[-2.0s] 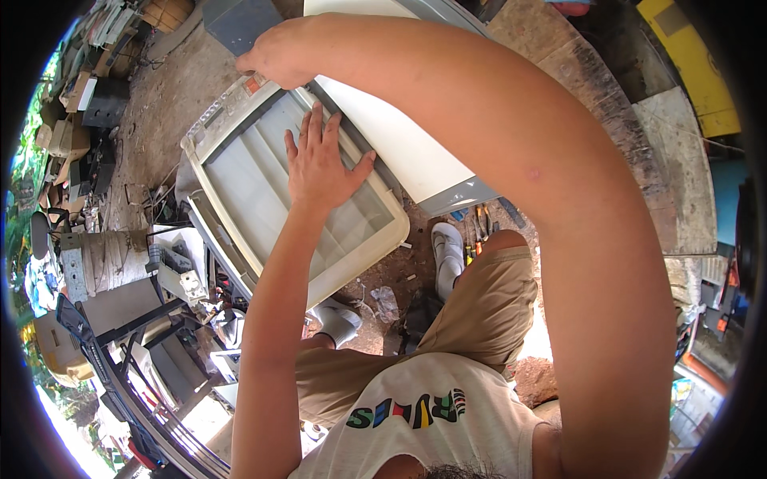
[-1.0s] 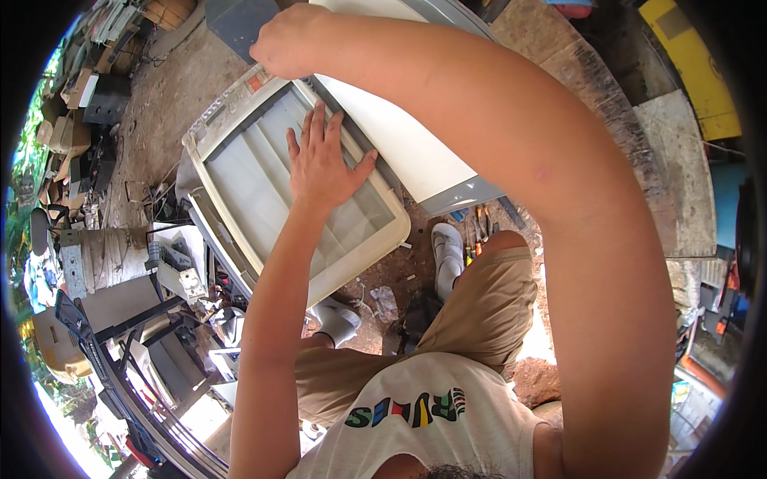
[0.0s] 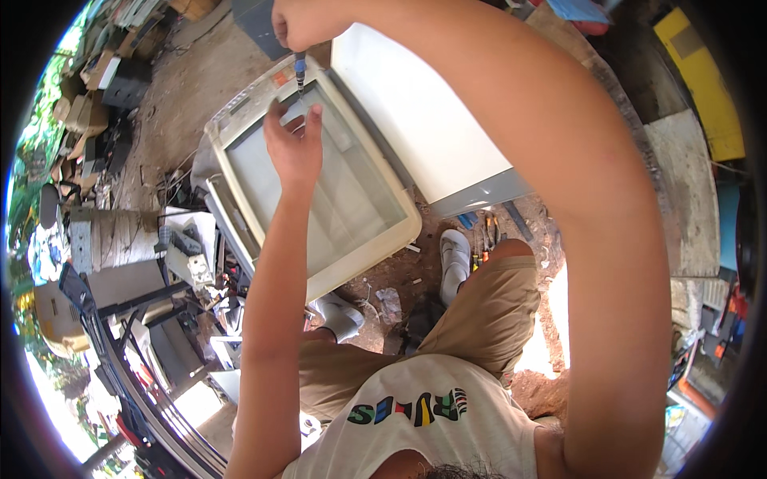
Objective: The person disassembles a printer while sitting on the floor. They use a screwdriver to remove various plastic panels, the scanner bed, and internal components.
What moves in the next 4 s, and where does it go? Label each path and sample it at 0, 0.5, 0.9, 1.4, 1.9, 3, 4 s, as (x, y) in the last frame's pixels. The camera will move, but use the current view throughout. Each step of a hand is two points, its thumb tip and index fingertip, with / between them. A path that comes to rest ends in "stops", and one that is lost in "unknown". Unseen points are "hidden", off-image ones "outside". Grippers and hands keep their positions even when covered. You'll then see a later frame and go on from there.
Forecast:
blue-handled screwdriver: (300, 67) (255, 94) (225, 224) (106, 393) hidden hidden hidden
beige scanner glass frame with hinged gray lid: (321, 182) (321, 182) (321, 182) (321, 182) (312, 181) (304, 175) (293, 179)
left hand: (323, 111)/(297, 103) (378, 291)/(377, 276) (269, 305)/(267, 273) (110, 392)/(114, 394) (117, 396)/(102, 393) (317, 282)/(295, 280) (354, 258)/(338, 257)
right hand: (295, 49)/(287, 47) (266, 64)/(262, 62) (232, 226)/(233, 210) (273, 341)/(250, 321) (343, 272)/(322, 246) (319, 281)/(310, 270) (340, 268)/(308, 251)

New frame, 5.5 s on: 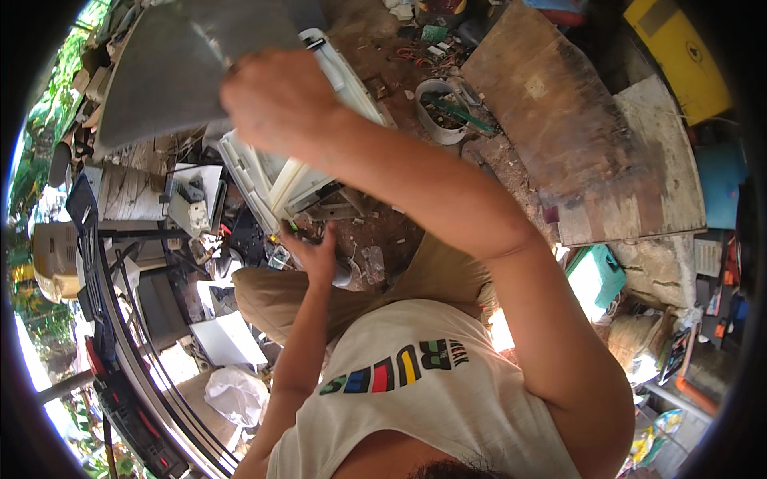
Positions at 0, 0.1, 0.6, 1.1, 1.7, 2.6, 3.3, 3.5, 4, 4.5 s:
beige scanner glass frame with hinged gray lid: (222, 90) (198, 105) (228, 144) (262, 106) (245, 97) (332, 124) (228, 131) (224, 193) (339, 149) (359, 139)
left hand: (328, 214)/(287, 208) (322, 212)/(268, 206) (281, 203)/(221, 203) (238, 183)/(264, 163) (208, 172)/(261, 133) (294, 181)/(311, 160) (234, 187)/(280, 155) (187, 242)/(221, 184) (387, 190)/(388, 179) (293, 248)/(315, 238)
right hand: (251, 115)/(255, 107) (208, 145)/(209, 134) (156, 69)/(152, 58) outside (177, 60)/(150, 55) (409, 129)/(410, 125) (243, 159)/(239, 113) (257, 258)/(237, 234) (437, 175)/(422, 170) (444, 147)/(430, 134)

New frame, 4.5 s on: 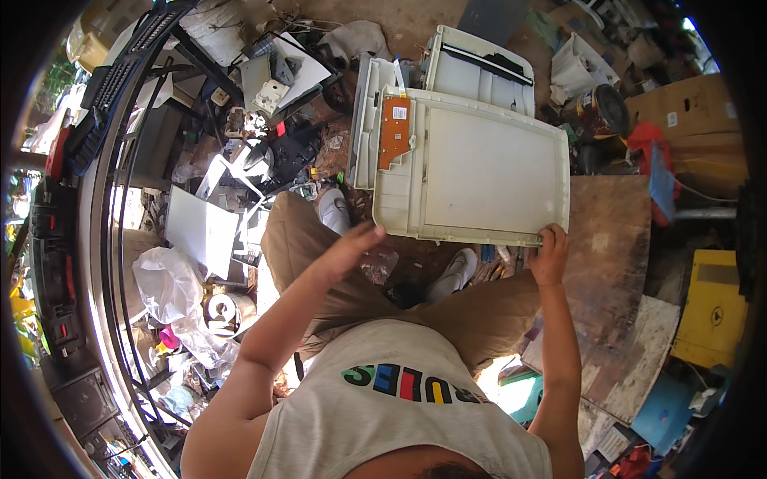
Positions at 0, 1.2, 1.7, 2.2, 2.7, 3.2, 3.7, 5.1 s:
blue-handled screwdriver: hidden hidden hidden hidden (212, 96) (506, 119) (420, 76) (417, 70)
beige scanner glass frame with hinged gray lid: (473, 170) (469, 185) (470, 169) (470, 169) (470, 169) (476, 168) (484, 172) (486, 172)
left hand: (380, 223)/(389, 223) (332, 140)/(333, 144) (355, 160)/(363, 165) (106, 100)/(94, 111) (225, 105)/(212, 80) (389, 126)/(367, 108) (410, 115)/(409, 120) (412, 109)/(405, 119)
right hand: (536, 244)/(540, 230) (473, 310)/(474, 310) (605, 192)/(605, 185) (577, 222)/(581, 212) (460, 198)/(457, 168) (517, 140)/(509, 131) (431, 71)/(429, 65) (414, 60)/(432, 70)

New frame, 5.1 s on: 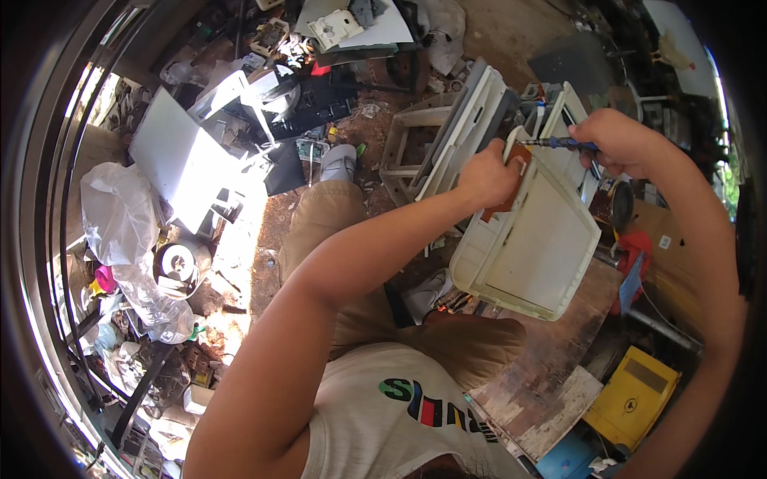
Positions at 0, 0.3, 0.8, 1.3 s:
blue-handled screwdriver: (566, 144) (549, 143) (562, 138) (560, 132)
right hand: (572, 134)/(578, 155) (567, 149)/(569, 141) (567, 136)/(580, 118) (573, 130)/(566, 109)

